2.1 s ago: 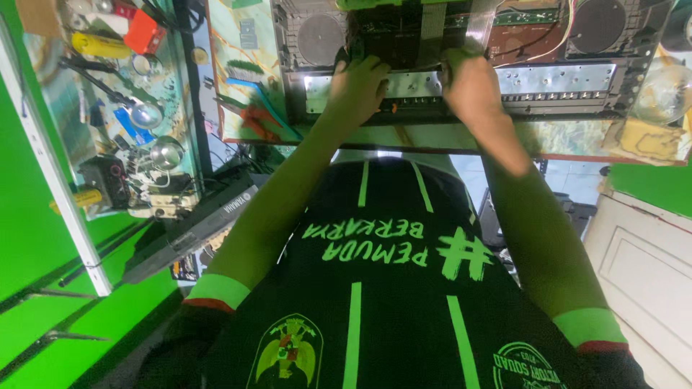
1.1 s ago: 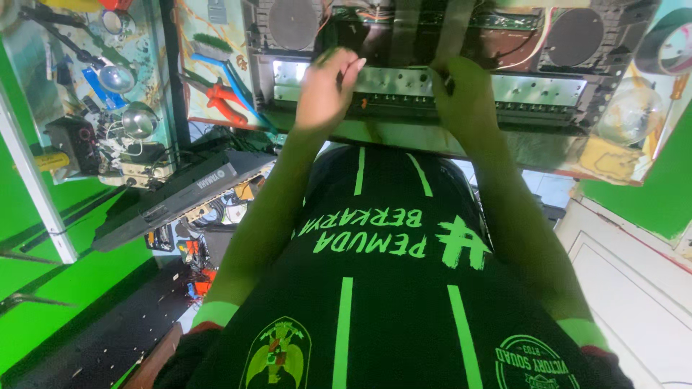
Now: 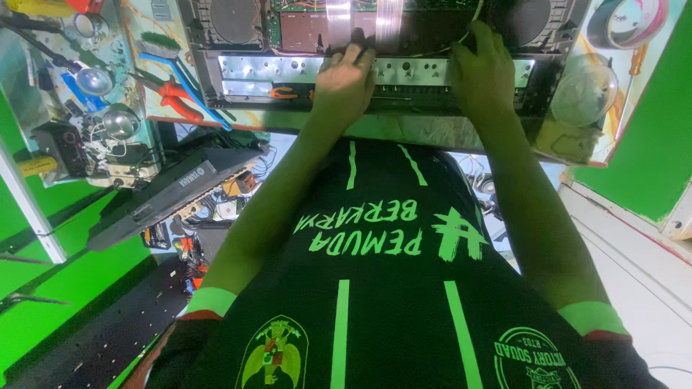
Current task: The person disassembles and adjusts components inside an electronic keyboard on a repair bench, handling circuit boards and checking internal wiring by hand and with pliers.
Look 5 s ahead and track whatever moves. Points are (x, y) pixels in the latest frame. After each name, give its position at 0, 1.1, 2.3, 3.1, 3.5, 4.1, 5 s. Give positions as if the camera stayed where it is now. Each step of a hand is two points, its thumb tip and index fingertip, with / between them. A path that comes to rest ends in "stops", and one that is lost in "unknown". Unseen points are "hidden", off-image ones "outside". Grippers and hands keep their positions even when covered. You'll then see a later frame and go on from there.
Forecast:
long brown circuit board: (374, 30) outside stops
left hand: (369, 70)/(367, 52) (363, 60)/(353, 72) (375, 65)/(383, 36) (438, 70)/(436, 62) (465, 80)/(466, 71) (410, 76)/(409, 63) (461, 43)/(457, 48)
right hand: (456, 59)/(457, 52) (476, 65)/(478, 68) (554, 90)/(556, 84) (606, 109)/(612, 97) (638, 100)/(648, 86) (597, 43)/(604, 26) (659, 69)/(662, 58)

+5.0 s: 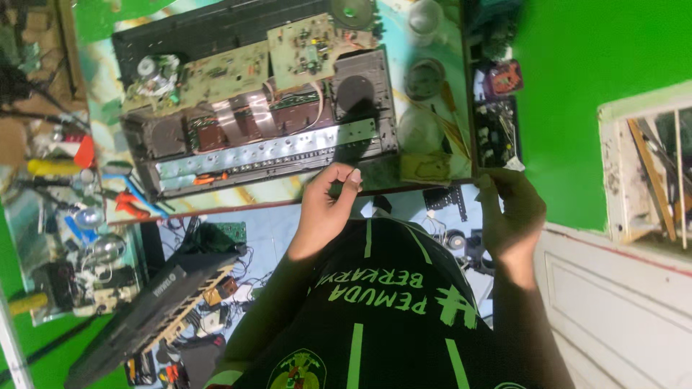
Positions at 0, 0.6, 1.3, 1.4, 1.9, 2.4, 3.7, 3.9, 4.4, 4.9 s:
left hand: (357, 177)/(356, 179) (367, 194)/(372, 182) (307, 183)/(307, 167) (313, 181)/(311, 163) (306, 170)/(310, 149) (314, 169)/(309, 145) (306, 186)/(303, 167) (305, 185)/(303, 169) (305, 180)/(301, 164) (304, 184)/(298, 162)
right hand: (484, 181)/(485, 173) (469, 197)/(472, 197) (347, 174)/(347, 154) (337, 173)/(335, 152) (336, 166)/(325, 144) (327, 165)/(322, 131) (329, 160)/(325, 139) (327, 160)/(322, 140) (328, 159)/(321, 143) (323, 166)/(310, 149)

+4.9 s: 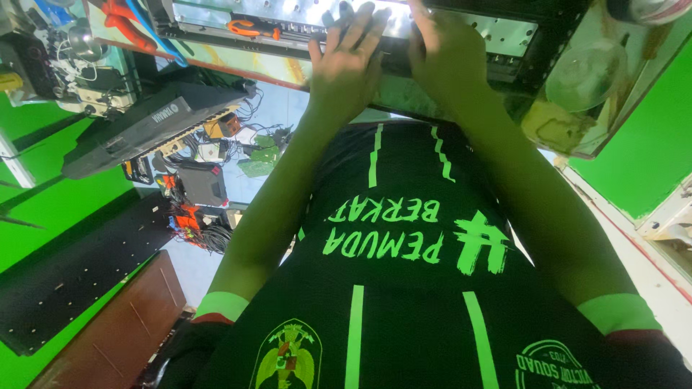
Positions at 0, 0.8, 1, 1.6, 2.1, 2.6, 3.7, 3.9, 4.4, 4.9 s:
left hand: (376, 52)/(381, 14) (363, 55)/(370, 13) (362, 48)/(368, 5) (368, 33)/outside (374, 42)/(368, 0) (381, 47)/outside (341, 21)/outside (339, 22)/outside (330, 15)/outside (331, 18)/outside
right hand: (417, 32)/outside (398, 19)/outside (394, 26)/outside (391, 21)/outside (399, 23)/outside (397, 13)/outside (433, 39)/outside (419, 43)/outside (392, 27)/outside (403, 22)/(416, 3)

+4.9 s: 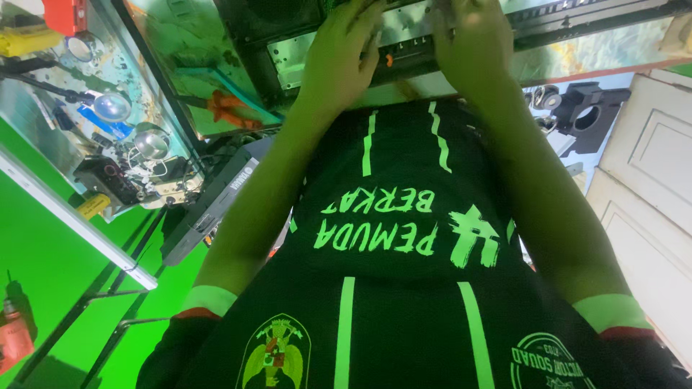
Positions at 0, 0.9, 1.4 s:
left hand: (373, 42)/(379, 1) (387, 36)/outside (400, 51)/(403, 4)
right hand: (442, 18)/outside (434, 20)/outside (425, 29)/outside

